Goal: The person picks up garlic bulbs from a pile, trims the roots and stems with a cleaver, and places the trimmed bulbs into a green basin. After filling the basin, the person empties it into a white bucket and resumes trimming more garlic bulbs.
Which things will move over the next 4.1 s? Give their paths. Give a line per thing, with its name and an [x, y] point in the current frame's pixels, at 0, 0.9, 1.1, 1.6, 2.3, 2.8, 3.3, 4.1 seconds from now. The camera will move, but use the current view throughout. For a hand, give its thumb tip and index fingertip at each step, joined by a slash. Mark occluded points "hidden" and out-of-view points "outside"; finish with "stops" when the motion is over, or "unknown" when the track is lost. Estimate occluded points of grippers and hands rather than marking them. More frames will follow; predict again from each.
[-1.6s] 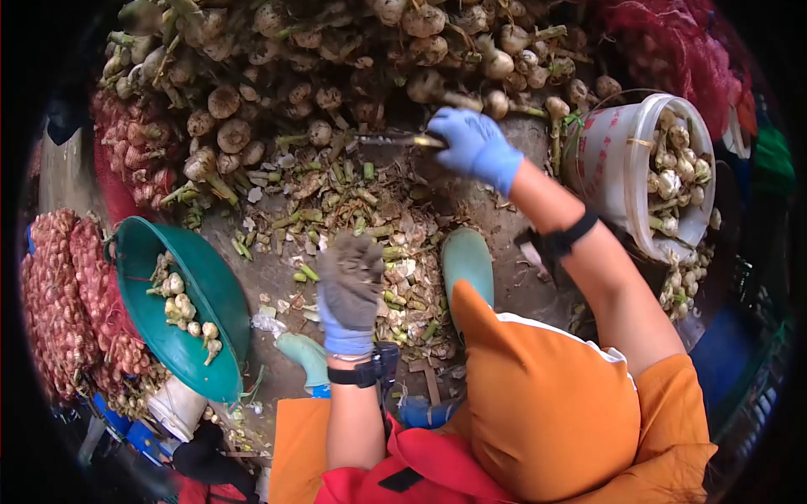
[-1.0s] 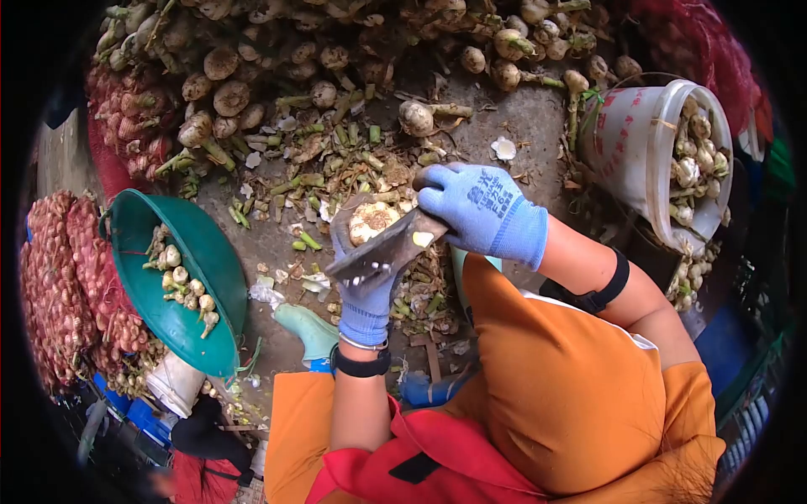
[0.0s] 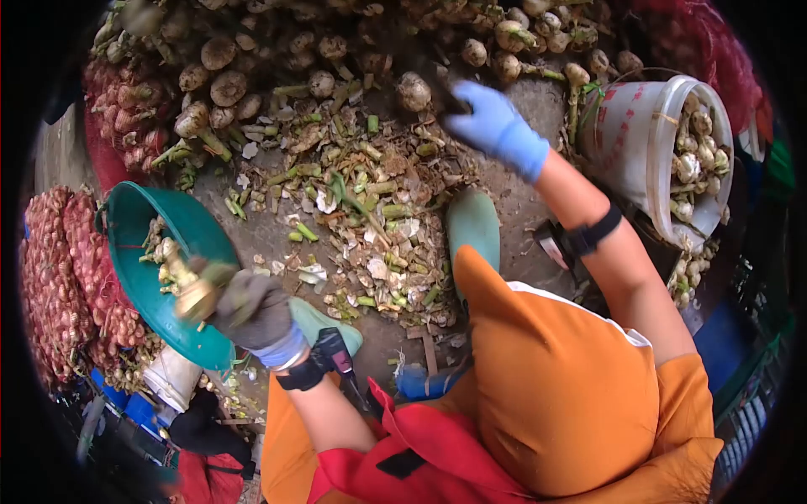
steel cleaver: [431, 82] [376, 251] [377, 235] [378, 207] [393, 123] [377, 243] [364, 197] [379, 244]
garlic bulb: [412, 92] [367, 219] [368, 217] [405, 236] hidden hidden hidden hidden
garlic bulb: [506, 67] [506, 67] [506, 67] [506, 67] [375, 188] [372, 209] [388, 231] hidden
garlic bulb: [473, 52] [473, 52] [473, 52] [473, 52] [473, 52] [473, 52] [473, 52] [371, 208]
left hand: [191, 300]/[203, 252] [384, 240]/[361, 207] [384, 246]/[374, 223] [400, 225]/[379, 190] [405, 207]/[358, 166] [398, 246]/[367, 217] [396, 229]/[375, 197] [399, 225]/[361, 192]
right hand: [440, 123]/[437, 109] [425, 218]/[416, 194] [424, 205]/[422, 189] [425, 205]/[415, 180] [410, 182]/[418, 186] [429, 210]/[421, 190] [418, 192]/[413, 174] [425, 215]/[420, 192]

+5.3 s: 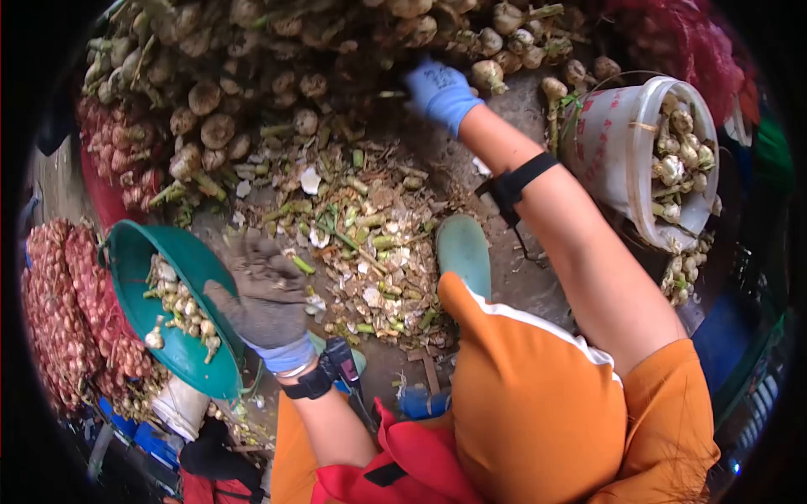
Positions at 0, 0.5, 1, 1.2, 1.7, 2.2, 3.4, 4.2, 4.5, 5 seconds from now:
steel cleaver: [378, 96] [369, 107] [365, 92] [359, 123] [359, 168] [441, 204] [462, 213] [753, 270] hidden hidden
left hand: [208, 288]/[227, 235] [276, 234]/[299, 206] [295, 233]/[313, 212] [295, 239]/[311, 218] [289, 308]/[302, 273] [268, 457]/[264, 410] outside/[233, 499] unknown
right hand: [414, 100]/[413, 84] [408, 107]/[408, 89] [401, 96]/[400, 70] [393, 118]/[387, 94] [408, 156]/[401, 151] [484, 218]/[481, 197] [501, 235]/[500, 219] [736, 295]/[748, 279] unknown

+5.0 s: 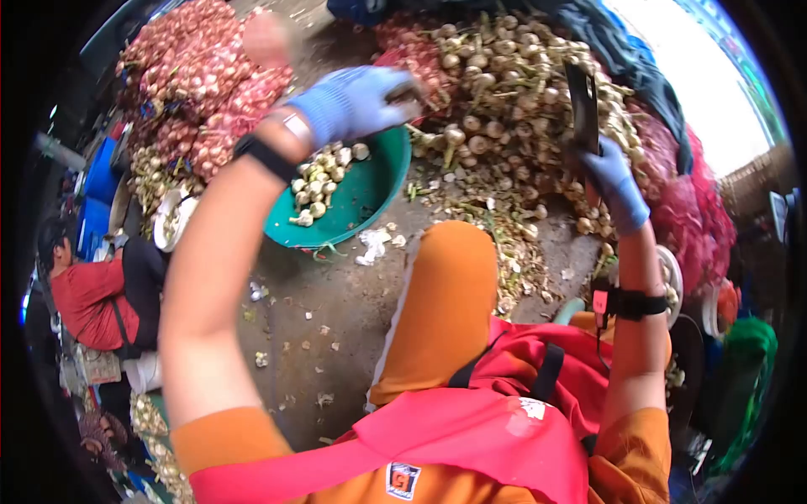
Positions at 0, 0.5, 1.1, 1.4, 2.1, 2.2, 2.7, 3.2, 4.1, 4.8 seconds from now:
steel cleaver: [584, 113] [526, 231] [512, 201] [520, 204] [466, 216] [498, 216] [508, 215] [501, 195] [477, 196] [486, 206]
garlic bulb: [527, 233] [527, 233] [527, 233] [527, 233] [467, 215] [482, 225] [430, 178] [398, 154] [398, 154] hidden
garlic bulb: hidden [538, 213] [538, 213] [538, 213] [538, 213] [538, 213] [538, 213] [466, 226] [462, 217] [392, 185]
garlic bulb: hidden hidden hidden [504, 173] [504, 173] [504, 173] [504, 173] [504, 173] [504, 173] [463, 204]
left hand: [417, 110]/[422, 95] [462, 173]/[474, 176] [482, 214]/[486, 219] [483, 210]/[489, 215] [477, 226]/[473, 206] [488, 219]/[484, 194] [432, 164]/[440, 165] [478, 210]/[474, 200] [470, 191]/[467, 190] [467, 208]/[464, 193]
right hand: [569, 149]/[568, 151] [518, 244]/[521, 239] [509, 214]/[516, 213] [509, 218]/[511, 220] [494, 217]/[493, 208] [500, 215]/[500, 214] [512, 217]/[514, 217] [488, 212]/[490, 211] [490, 204]/[490, 202] [478, 208]/[483, 207]

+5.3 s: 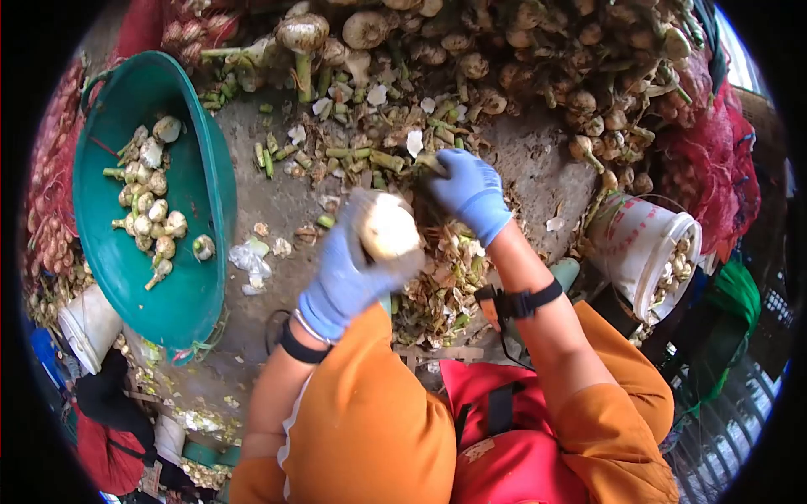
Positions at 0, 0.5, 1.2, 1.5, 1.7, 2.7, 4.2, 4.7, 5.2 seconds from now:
steel cleaver: [425, 180] [447, 169] [452, 120] [375, 214] [393, 182] [422, 171] [452, 141] [487, 124] [441, 119]
garlic bulb: [388, 228] [282, 177] hidden hidden hidden hidden hidden hidden hidden
garlic bulb: [492, 102] [492, 102] [387, 172] [371, 188] [359, 199] [376, 216] [165, 181] stops
garlic bulb: hidden hidden hidden hidden hidden hidden [400, 243] [278, 195] [206, 222]
left hand: [407, 242]/[380, 192] [257, 179]/[278, 143] [410, 202]/[382, 146] [386, 224]/[368, 177] [373, 238]/[365, 188] [363, 194]/[370, 163] [427, 269]/[403, 198] [259, 192]/[282, 152] [285, 164]/[332, 144]
right hand: [431, 182]/[431, 170] [464, 167]/[466, 157] [423, 174]/[413, 164] [426, 209]/[434, 182] [426, 215]/[431, 186] [415, 176]/[418, 164] [437, 167]/[440, 159] [481, 152]/[482, 140] [487, 134]/[488, 117]

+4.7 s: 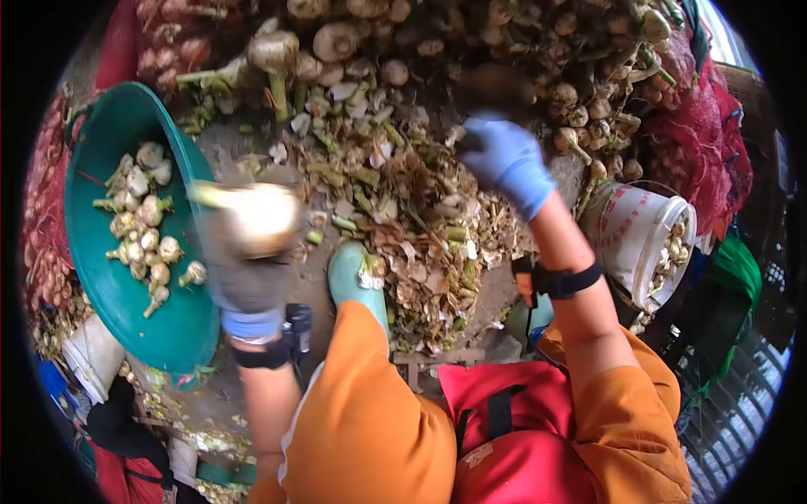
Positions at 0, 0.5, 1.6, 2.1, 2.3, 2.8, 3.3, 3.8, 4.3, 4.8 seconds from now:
steel cleaver: [467, 126] [420, 125] [481, 93] [354, 264] [349, 296] [455, 150] [370, 247] [445, 157] [536, 156] [749, 304]
garlic bulb: [261, 218] [194, 250] stops
large garlic bulb: hidden hidden [428, 186] [355, 222] [349, 232] [366, 270] [363, 260] [345, 256] [371, 239] [688, 274]
left hand: [239, 222]/[258, 179] [264, 188]/[310, 163] [398, 240]/[361, 176] [390, 269]/[344, 197] [391, 270]/[334, 196] [322, 256]/[369, 228] [352, 257]/[345, 213] [334, 266]/[336, 200] [391, 265]/[373, 194] [333, 166]/[320, 126]
right hand: [462, 155]/[462, 143] [467, 136]/[468, 118] [457, 167]/[438, 167] [409, 245]/[405, 213] [403, 265]/[392, 232] [447, 165]/[455, 151] [418, 222]/[430, 203] [446, 202]/[446, 191] [476, 239]/[419, 219] [714, 311]/[702, 293]

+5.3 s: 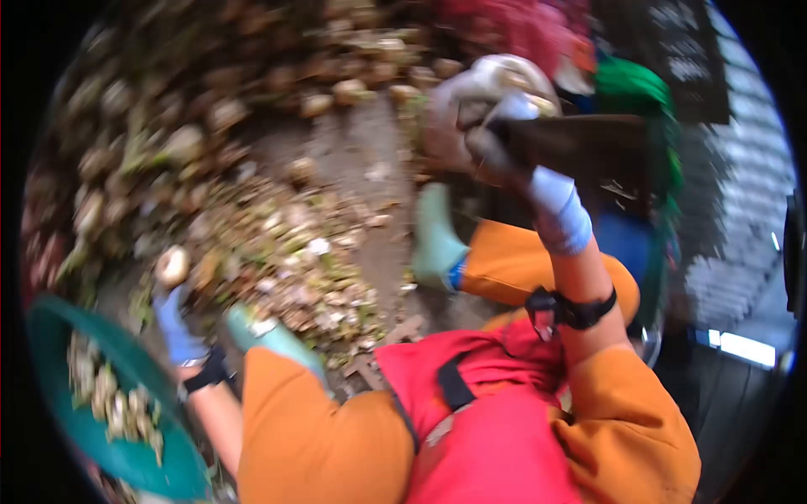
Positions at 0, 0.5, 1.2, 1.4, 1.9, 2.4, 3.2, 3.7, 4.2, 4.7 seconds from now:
steel cleaver: [580, 157] [209, 348] [184, 293] [166, 229] [206, 272] [201, 323] [145, 156] [190, 320] [200, 218] [175, 231]
garlic bulb: [173, 266] [184, 305] [206, 322] [106, 419] hidden hidden hidden hidden hidden hidden
garlic bulb: [177, 202] [177, 202] [177, 202] [177, 202] [178, 290] [193, 305] [90, 429] hidden hidden hidden
garlic bulb: [184, 144] [184, 144] [184, 144] [184, 144] hidden hidden hidden [200, 293] [227, 318] [141, 363]
left hand: [189, 284]/[177, 259] [193, 313]/[181, 278] [217, 315]/[192, 290] [96, 397]/[86, 354] [190, 308]/[168, 289] [239, 338]/[204, 313] [110, 346]/[122, 305] [210, 309]/[173, 294] [226, 327]/[170, 304] [109, 370]/[107, 338]
right hand: [468, 162]/[470, 141] [234, 307]/[220, 284] [212, 283]/[213, 268] [197, 223]/[195, 207] [210, 297]/[205, 279] [219, 271]/[213, 257] [159, 207]/[161, 194] [215, 290]/[204, 273] [222, 248]/[225, 241] [203, 248]/[204, 233]

